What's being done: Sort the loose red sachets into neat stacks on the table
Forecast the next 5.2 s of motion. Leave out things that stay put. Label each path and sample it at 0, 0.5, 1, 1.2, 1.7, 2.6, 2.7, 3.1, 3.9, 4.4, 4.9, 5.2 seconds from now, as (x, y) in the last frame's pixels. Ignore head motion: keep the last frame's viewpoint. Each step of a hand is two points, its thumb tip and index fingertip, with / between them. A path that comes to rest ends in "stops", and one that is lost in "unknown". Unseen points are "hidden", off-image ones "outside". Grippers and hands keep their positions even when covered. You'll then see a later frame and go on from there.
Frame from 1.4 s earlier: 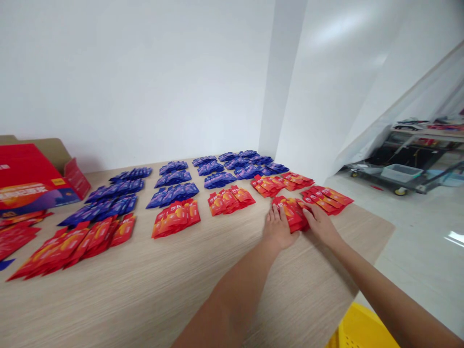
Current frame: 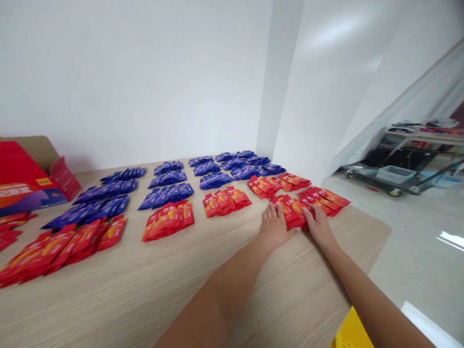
left hand: (299, 229)/(277, 204) (298, 227)/(275, 205) (301, 229)/(278, 206) (301, 232)/(278, 206) (296, 237)/(279, 210) (282, 232)/(271, 214) (281, 231)/(271, 215) (283, 232)/(274, 215) (287, 234)/(283, 225) (290, 236)/(280, 222) stops
right hand: (304, 208)/(304, 203) (307, 207)/(305, 205) (310, 207)/(308, 206) (311, 206)/(308, 206) (313, 206)/(307, 208) (314, 206)/(308, 207) (315, 206)/(309, 207) (290, 224)/(287, 218) (303, 210)/(300, 205) (301, 203)/(303, 204) (300, 202)/(302, 203) (304, 202)/(303, 204)

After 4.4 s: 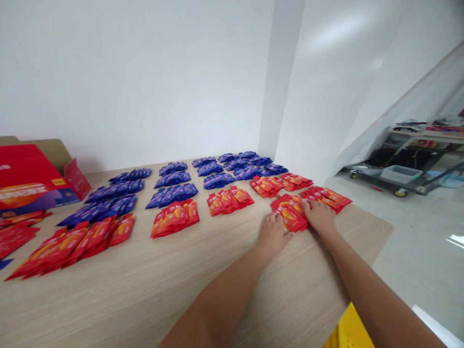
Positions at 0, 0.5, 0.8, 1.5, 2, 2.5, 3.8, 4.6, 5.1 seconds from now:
right hand: (303, 201)/(306, 203) (302, 200)/(305, 202) (306, 201)/(306, 203) (305, 225)/(297, 208) (304, 226)/(299, 206) (312, 221)/(315, 204) (295, 215)/(293, 210) (318, 200)/(319, 196) (320, 203)/(320, 203)

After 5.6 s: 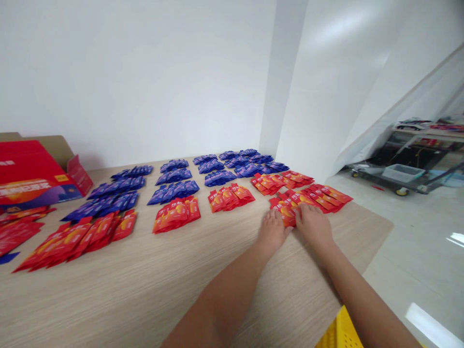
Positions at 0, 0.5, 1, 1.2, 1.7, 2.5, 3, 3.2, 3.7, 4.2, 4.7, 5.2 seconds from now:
bunch of red sachets: hidden hidden hidden hidden hidden hidden hidden hidden hidden outside outside (127, 343)
left hand: (290, 228)/(280, 212) (286, 229)/(280, 214) (282, 224)/(280, 214) (281, 225)/(281, 214) (289, 229)/(279, 214) (290, 228)/(283, 215) (282, 224)/(281, 212) (268, 238)/(272, 223) outside/(55, 343) outside outside outside/(137, 308)
right hand: (298, 211)/(299, 210) (292, 212)/(295, 212) (285, 214)/(292, 213) (283, 214)/(290, 211) (293, 207)/(293, 198) (315, 199)/(311, 196) (288, 213)/(283, 205) (276, 226)/(268, 219) (194, 269)/(191, 249) (91, 326)/(96, 306) (86, 327)/(93, 305) (130, 289)/(135, 286)

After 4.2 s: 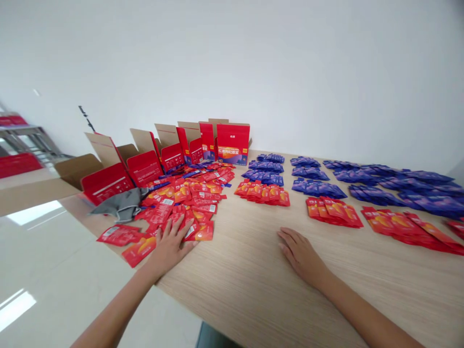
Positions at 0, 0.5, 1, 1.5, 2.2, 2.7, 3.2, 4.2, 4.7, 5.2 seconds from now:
bunch of red sachets: (199, 231) (247, 257) (326, 277) (317, 262) (296, 246) (295, 247) (307, 260) (313, 255) (323, 248) (319, 248)
red sachet with barcode: hidden (234, 241) (317, 240) (298, 222) (298, 222) (298, 222) (298, 222) (298, 222) (289, 227) (294, 223)
red and orange sachet: (140, 250) (195, 246) (273, 241) (263, 242) stops
red and orange sachet: hidden (239, 226) (257, 221) stops
left hand: (194, 241)/(192, 222) (239, 279)/(243, 244) (308, 285)/(320, 260) (305, 256)/(299, 252) (292, 235)/(289, 231) (293, 238)/(291, 231) (309, 246)/(306, 241) (307, 239)/(307, 241) (276, 239)/(277, 218) (277, 235)/(285, 223)
right hand: (281, 245)/(275, 234) (284, 244)/(278, 233) (317, 243)/(311, 242) (310, 260)/(310, 237) (307, 273)/(304, 251) (328, 263)/(327, 242) (305, 259)/(301, 236) (310, 260)/(300, 259) (321, 244)/(315, 243) (319, 247)/(310, 242)

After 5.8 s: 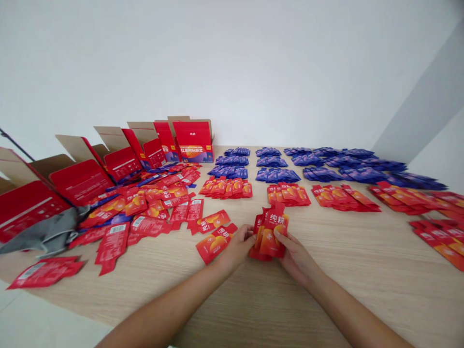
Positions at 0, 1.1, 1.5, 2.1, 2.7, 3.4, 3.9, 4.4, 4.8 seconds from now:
red and orange sachet: (215, 244) (218, 242) (233, 245) (257, 246) hidden hidden hidden hidden hidden
red and orange sachet: (212, 221) (212, 221) (212, 221) (212, 221) (231, 233) (259, 237) hidden hidden hidden
red sachet with barcode: (195, 210) (195, 210) (195, 210) (195, 210) (195, 210) (195, 210) (195, 210) (199, 207) (230, 219)
left hand: (261, 236)/(261, 233) (222, 239)/(216, 234) (240, 239)/(238, 237) (254, 229)/(254, 234) (234, 241)/(242, 230) (257, 245)/(262, 248) (224, 219)/(227, 204) (199, 219)/(202, 212) (214, 220)/(219, 221)
right hand: (274, 230)/(268, 227) (280, 226)/(278, 217) (273, 234)/(269, 224) (269, 237)/(264, 225) (280, 230)/(278, 220) (281, 232)/(276, 226) (281, 233)/(275, 227) (283, 234)/(279, 225) (283, 235)/(280, 219)

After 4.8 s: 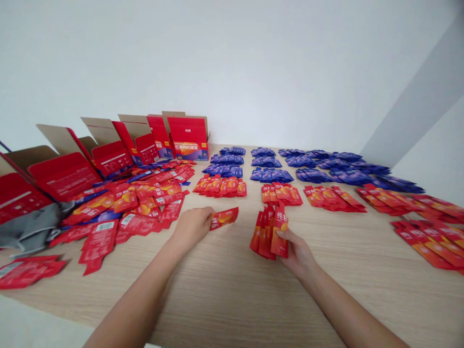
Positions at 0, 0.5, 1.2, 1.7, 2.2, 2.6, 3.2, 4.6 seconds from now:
bunch of red sachets: (270, 232) (261, 246) (264, 239) (263, 236) (263, 231) (262, 234) (263, 242) (271, 243)
red sachet with barcode: (224, 217) (240, 262) (249, 244) (248, 241) (245, 230) hidden hidden hidden
red and orange sachet: hidden hidden hidden hidden hidden hidden (169, 212) (241, 263)
left hand: (208, 218)/(212, 220) (246, 234)/(242, 227) (262, 244)/(263, 238) (258, 239)/(261, 235) (267, 258)/(263, 225) (258, 263)/(259, 221) (266, 262)/(262, 228) (230, 232)/(225, 238)
right hand: (275, 233)/(273, 218) (266, 246)/(258, 229) (271, 233)/(268, 225) (272, 233)/(270, 224) (265, 241)/(265, 221) (257, 253)/(258, 227) (256, 250)/(260, 227) (269, 250)/(263, 234)

